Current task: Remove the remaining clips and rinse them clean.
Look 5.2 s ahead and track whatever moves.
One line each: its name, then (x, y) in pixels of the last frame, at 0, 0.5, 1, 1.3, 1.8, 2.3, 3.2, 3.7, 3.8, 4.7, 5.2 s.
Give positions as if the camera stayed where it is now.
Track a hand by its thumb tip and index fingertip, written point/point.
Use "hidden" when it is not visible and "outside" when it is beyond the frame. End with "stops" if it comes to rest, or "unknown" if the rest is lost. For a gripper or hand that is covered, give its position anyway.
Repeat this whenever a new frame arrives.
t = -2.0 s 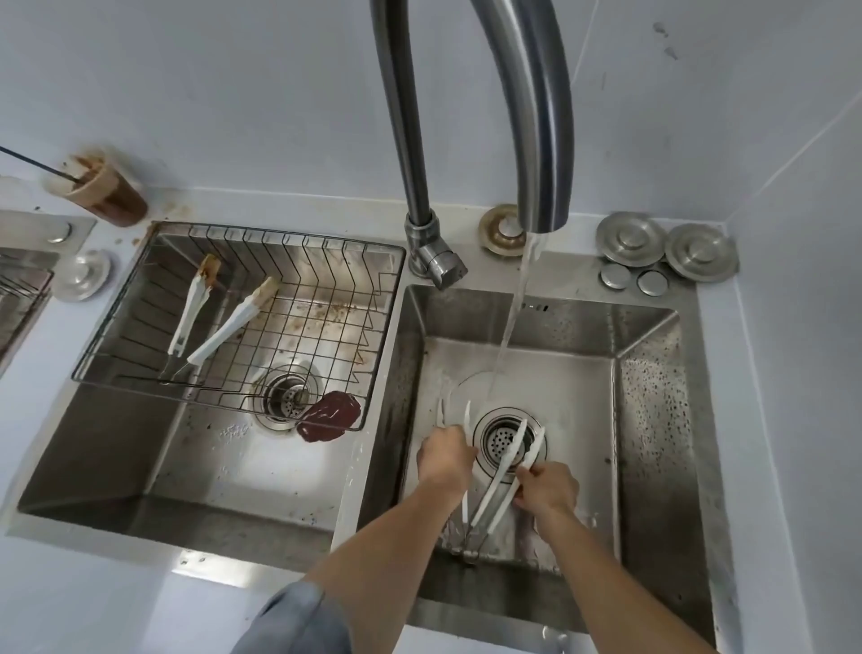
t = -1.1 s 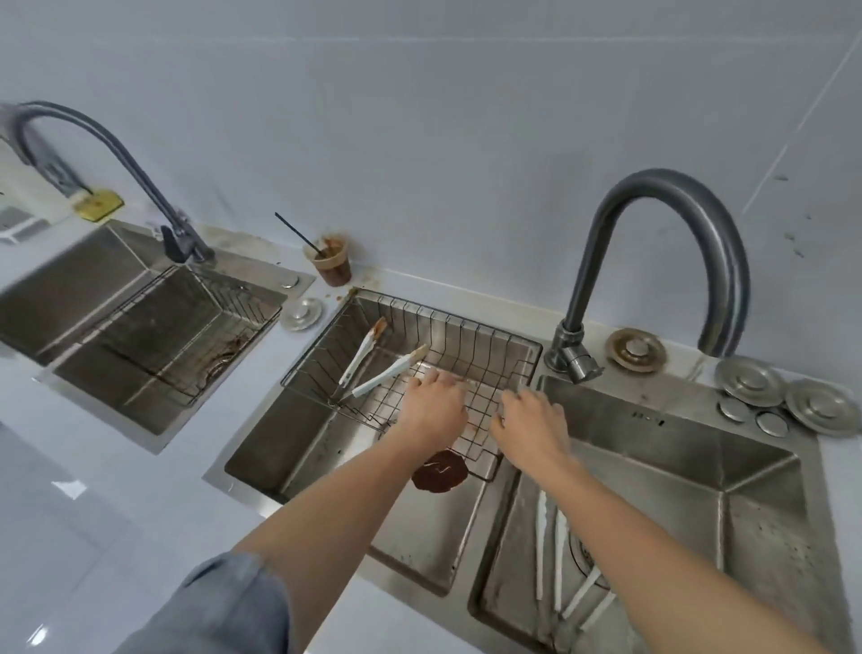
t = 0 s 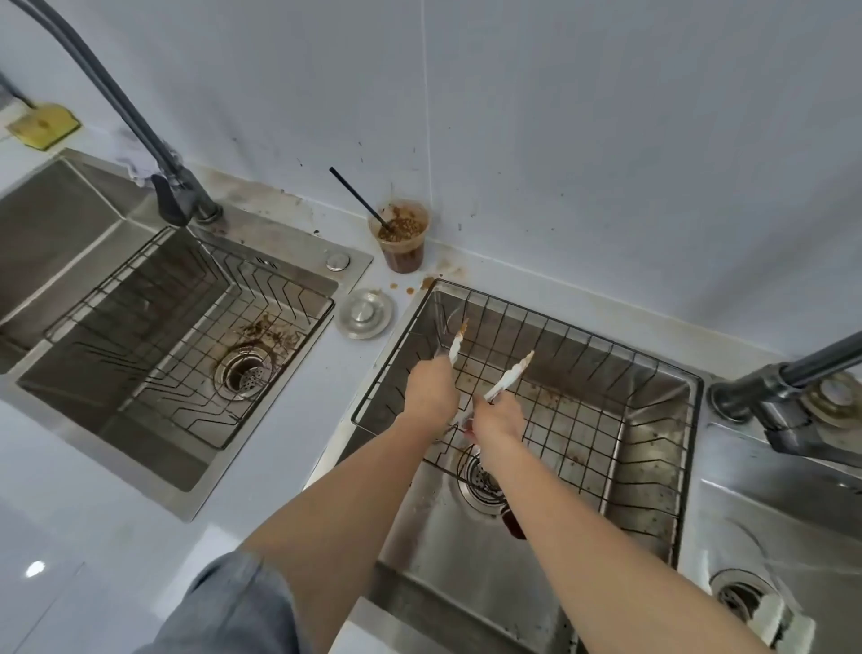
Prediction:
white tongs with metal hinge: (478, 378) (542, 431) (713, 571) (788, 616) (788, 598) (797, 586) (822, 603) (821, 600) (840, 606) (809, 617) (798, 609)
left hand: (435, 381)/(443, 371) (513, 441)/(526, 428) (684, 549)/(694, 555) (799, 603)/(777, 570) (801, 580)/(784, 550) (816, 584)/(805, 546) (842, 605)/(830, 563) (837, 604)/(817, 549) (860, 613)/(853, 569) (768, 597)/(800, 617) (744, 580)/(760, 598)
right hand: (476, 396)/(479, 400) (552, 462)/(540, 464) (728, 600)/(719, 604) (807, 620)/(772, 613) (801, 597)/(773, 574) (796, 557)/(771, 555) (839, 526)/(789, 562) (848, 520)/(799, 562) outside/(825, 577) outside/(819, 546) outside/(842, 546)

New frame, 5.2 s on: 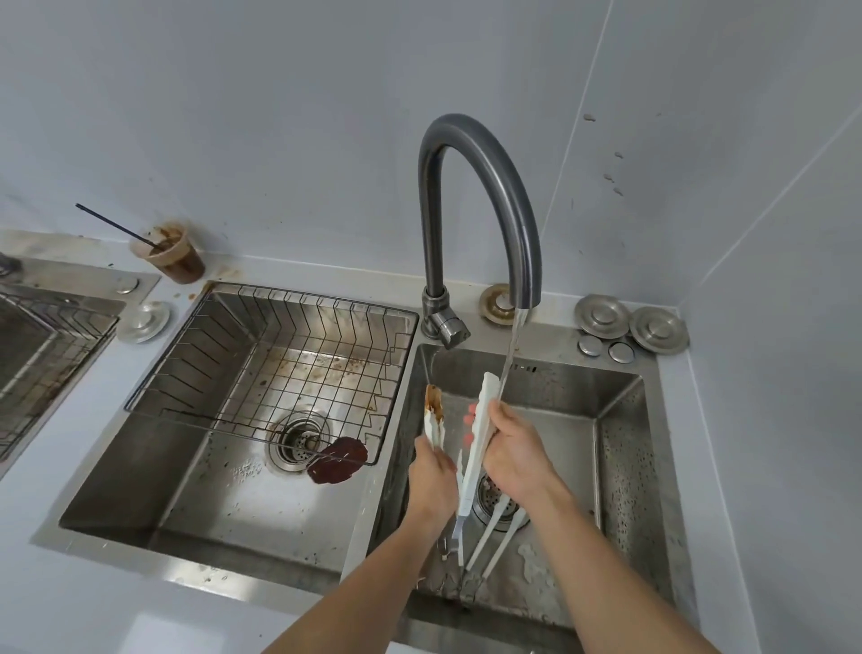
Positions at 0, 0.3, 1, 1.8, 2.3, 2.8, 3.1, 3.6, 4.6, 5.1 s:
white tongs with metal hinge: (458, 454) (481, 463) (484, 468) (498, 465) (501, 469) (501, 481) (518, 488) (502, 474) (512, 476) (538, 479)
left hand: (435, 449)/(443, 458) (458, 452)/(467, 452) (463, 451)/(469, 461) (484, 443)/(485, 449) (488, 421)/(485, 434) (494, 400)/(483, 444) (500, 419)/(507, 455) (505, 416)/(503, 422) (487, 404)/(490, 390) (452, 468)/(440, 465)
right hand: (484, 403)/(470, 399) (521, 389)/(494, 411) (532, 420)/(515, 432) (541, 420)/(524, 429) (549, 431)/(529, 438) (561, 446)/(537, 449) (568, 473)/(546, 479) (526, 486)/(514, 485) (537, 462)/(520, 465) (569, 466)/(549, 472)

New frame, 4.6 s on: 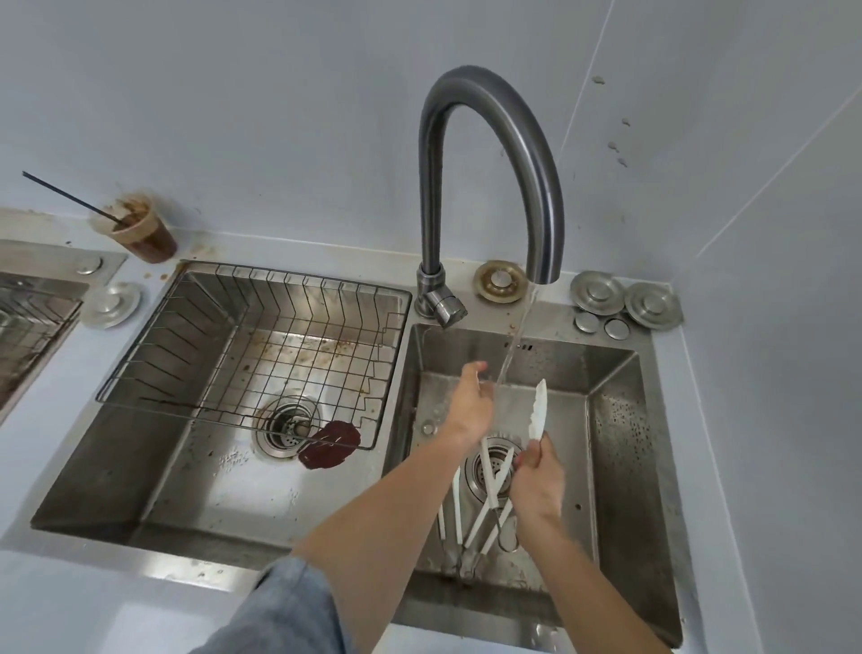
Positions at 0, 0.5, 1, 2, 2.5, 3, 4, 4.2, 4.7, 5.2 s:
white tongs with metal hinge: (512, 454) (538, 457) (510, 445) (505, 443) (525, 444) (541, 410) (537, 416) (522, 423) (520, 431) (484, 418)
white tongs with metal hinge: (450, 510) (450, 499) (449, 494) (479, 450) (494, 449) (516, 419) (523, 422) (513, 425) (515, 434) (479, 422)
white tongs with metal hinge: (492, 511) (492, 511) (492, 511) (521, 451) (536, 450) (547, 416) (540, 421) (525, 426) (524, 434) (487, 422)
left hand: (485, 384)/(487, 369) (449, 448)/(436, 445) (465, 498)/(439, 479) (477, 439)/(486, 431) (467, 393)/(498, 414) (523, 382)/(518, 383) (519, 382)/(498, 372) (499, 381)/(494, 351) (527, 366)/(521, 339) (469, 369)/(451, 347)
right hand: (537, 440)/(519, 444) (569, 443)/(549, 449) (542, 427)/(529, 421) (545, 435)/(540, 428) (548, 455)/(578, 421) (534, 399)/(591, 380) (526, 415)/(582, 383) (522, 424)/(543, 407) (525, 435)/(512, 435) (491, 417)/(482, 424)

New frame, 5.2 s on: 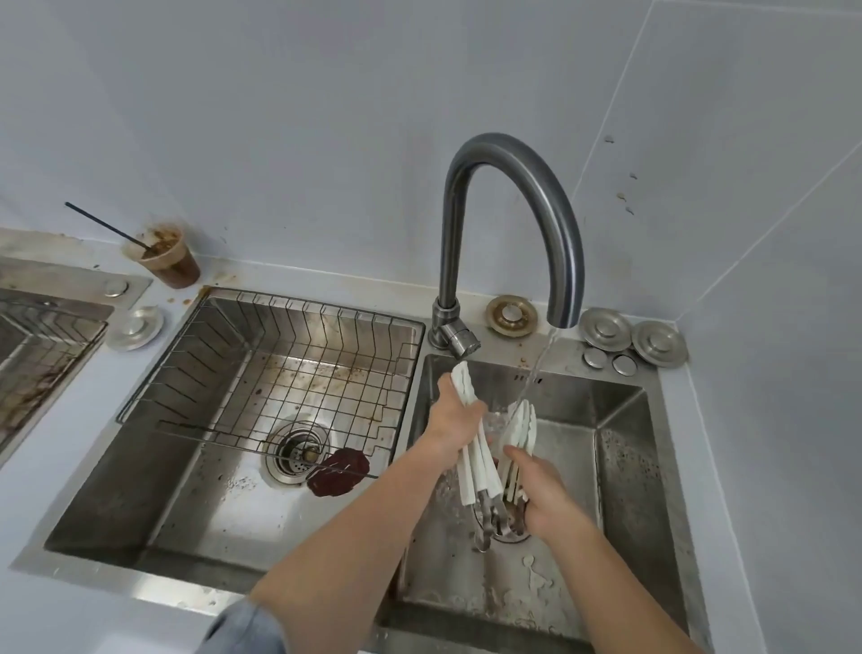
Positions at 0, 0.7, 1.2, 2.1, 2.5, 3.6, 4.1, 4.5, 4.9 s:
white tongs with metal hinge: (496, 450) (488, 456) (500, 460) (527, 456) (495, 463) (503, 474) (516, 480) (523, 480) (536, 486)
white tongs with metal hinge: (493, 454) (484, 461) (497, 463) (524, 460) (492, 466) (499, 477) (510, 484) (518, 484) (529, 488)
white tongs with metal hinge: (498, 454) (491, 460) (503, 463) (530, 461) (498, 466) (503, 477) (516, 484) (523, 484) (535, 489)
left hand: (482, 401)/(464, 379) (455, 412)/(429, 411) (474, 401)/(465, 412) (504, 389)/(497, 389) (461, 409)/(438, 413) (455, 421)/(451, 438) (477, 343)/(466, 338) (467, 324)/(455, 330) (467, 403)/(438, 398)
right hand: (503, 450)/(494, 457) (463, 392)/(489, 404) (511, 405)/(517, 424) (539, 443)/(538, 436) (514, 401)/(500, 433) (520, 429)/(515, 433) (537, 435)/(531, 438) (548, 438)/(542, 441) (561, 441)/(556, 448)

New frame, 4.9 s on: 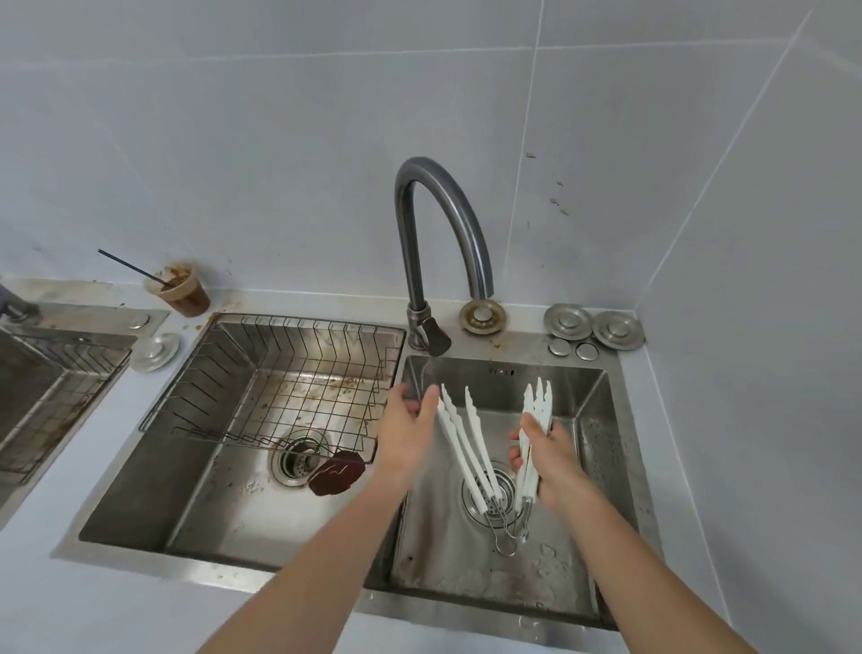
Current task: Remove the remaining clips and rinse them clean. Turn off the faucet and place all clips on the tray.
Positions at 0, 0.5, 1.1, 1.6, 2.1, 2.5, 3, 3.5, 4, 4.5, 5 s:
white tongs with metal hinge: (500, 456) (515, 479) (545, 595) outside hidden outside outside outside outside outside hidden
white tongs with metal hinge: (494, 458) (513, 484) (540, 603) outside hidden hidden outside outside outside outside outside
white tongs with metal hinge: (500, 458) (518, 483) (546, 600) outside hidden outside outside outside outside outside outside
left hand: (432, 384)/(412, 386) (496, 455)/(493, 455) (541, 545)/(542, 565) outside unknown
right hand: (521, 416)/(519, 423) (544, 455)/(536, 462) (594, 588)/(587, 591) outside unknown

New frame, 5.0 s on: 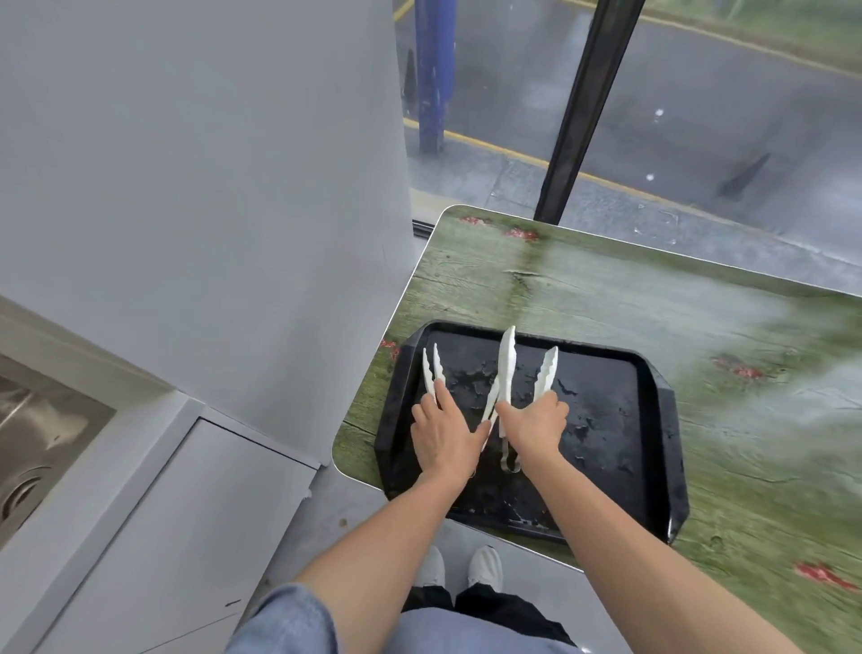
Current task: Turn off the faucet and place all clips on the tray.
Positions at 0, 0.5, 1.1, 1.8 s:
white tongs with metal hinge: (524, 395) (579, 416) (600, 416) (611, 443)
white tongs with metal hinge: (466, 409) (471, 411) (522, 383) (531, 424)
left hand: (489, 417)/(433, 379) (495, 428)/(451, 379) (535, 397)/(491, 353) (555, 446)/(500, 406)
right hand: (501, 404)/(541, 399) (557, 429)/(596, 418) (578, 429)/(622, 416) (589, 453)/(651, 437)

